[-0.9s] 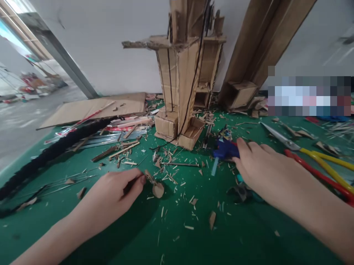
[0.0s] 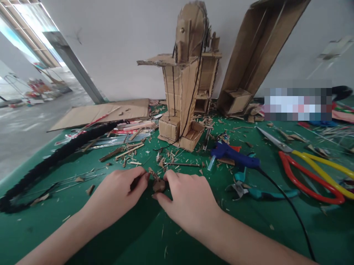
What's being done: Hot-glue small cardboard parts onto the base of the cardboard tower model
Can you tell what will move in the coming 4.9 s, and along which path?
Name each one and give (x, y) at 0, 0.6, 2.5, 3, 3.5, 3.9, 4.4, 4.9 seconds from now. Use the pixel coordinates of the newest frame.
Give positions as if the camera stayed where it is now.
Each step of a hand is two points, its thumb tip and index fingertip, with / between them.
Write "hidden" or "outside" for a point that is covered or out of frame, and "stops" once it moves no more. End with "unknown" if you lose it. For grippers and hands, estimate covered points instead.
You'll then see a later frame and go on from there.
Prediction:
blue hot glue gun: (231, 154) hidden hidden (245, 133) (257, 138) stops
cardboard tower model with pulley, string and printed lettering: (184, 88) (184, 88) (184, 88) (184, 88) (185, 99) (189, 102) (188, 101) (190, 99)
round cardboard disc: (159, 186) (172, 220) stops
wooden stick with small cardboard wheel: (153, 174) (154, 176) (135, 159) (135, 160) (137, 162) (137, 163) (136, 161) (132, 141)
left hand: (147, 176)/(139, 188) (148, 178)/(142, 190) (123, 158)/(127, 163) (123, 159)/(128, 163) (125, 162)/(130, 164) (124, 160)/(132, 165) (122, 156)/(132, 149) (183, 149)/(189, 147)
right hand: (161, 193)/(168, 187) (206, 158)/(206, 163) unknown

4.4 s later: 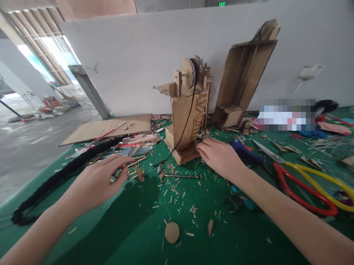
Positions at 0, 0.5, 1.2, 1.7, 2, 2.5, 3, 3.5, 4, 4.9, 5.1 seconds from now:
wooden stick with small cardboard wheel: (139, 174) (138, 156) stops
left hand: (127, 169)/(136, 162) (182, 162)/(188, 160) (185, 155)/(188, 156) (188, 153)/(187, 155) (190, 153)/(188, 156) (191, 154)/(191, 156) (189, 152)/(189, 155) (192, 152)/(191, 155) (189, 152)/(188, 155) stops
right hand: (202, 149)/(199, 152) (199, 154)/(198, 160) (203, 156)/(196, 150) (200, 155)/(195, 151) (199, 155)/(194, 151) (199, 156)/(193, 155) (199, 155)/(193, 151) stops

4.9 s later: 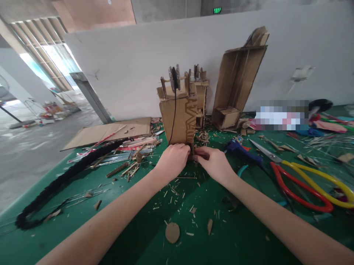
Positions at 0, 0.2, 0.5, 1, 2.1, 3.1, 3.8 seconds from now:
left hand: (187, 153)/(188, 156) (187, 154)/(188, 156) (188, 154)/(189, 155) (186, 156)/(188, 157) (116, 164)/(119, 163) (180, 159)/(181, 154) (177, 155)/(180, 152)
right hand: (197, 157)/(192, 153) (196, 158)/(192, 153) (199, 156)/(193, 156) (201, 155)/(199, 159) (201, 155)/(198, 160) (202, 154)/(197, 158) (207, 154)/(202, 158)

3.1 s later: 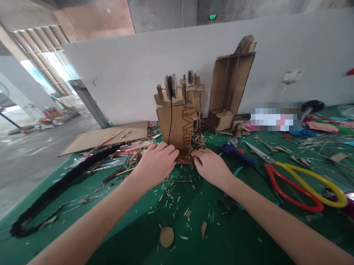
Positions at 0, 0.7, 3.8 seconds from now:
left hand: (175, 162)/(175, 157) (172, 158)/(175, 156) (169, 219)/(189, 223)

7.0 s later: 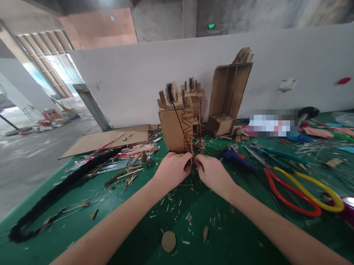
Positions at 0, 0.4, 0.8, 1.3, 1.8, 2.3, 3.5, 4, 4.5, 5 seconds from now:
cardboard tower model with pulley, string and printed lettering: (176, 130) (173, 128) (170, 130) (168, 129) (168, 130) (169, 129) stops
round cardboard disc: (169, 241) (169, 241) (169, 241) (169, 241) (169, 241) hidden (214, 163) stops
left hand: (189, 165)/(189, 164) (185, 162)/(186, 158) (186, 164)/(185, 164) (183, 163)/(183, 163) (184, 163)/(183, 163) (184, 163)/(183, 165) (205, 164)/(205, 169) stops
right hand: (199, 162)/(196, 166) (203, 161)/(202, 165) (200, 164)/(196, 166) (205, 162)/(201, 166) (199, 162)/(197, 160) (180, 218)/(176, 225) (217, 169)/(213, 163) (217, 168)/(213, 162) (216, 169)/(212, 163) (214, 169)/(210, 164)

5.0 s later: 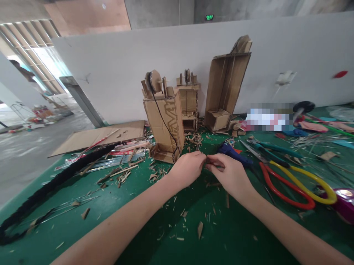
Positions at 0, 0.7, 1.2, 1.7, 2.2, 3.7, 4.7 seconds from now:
left hand: (202, 161)/(202, 164) (199, 161)/(201, 165) (205, 170)/(204, 163) (193, 165)/(190, 161) (181, 166)/(182, 156) (179, 167)/(182, 159) (177, 163)/(181, 161)
right hand: (209, 164)/(206, 159) (206, 165)/(204, 159) (209, 166)/(203, 162) (210, 164)/(209, 165) (195, 164)/(191, 162) (186, 156)/(182, 151) (180, 155)/(181, 157)

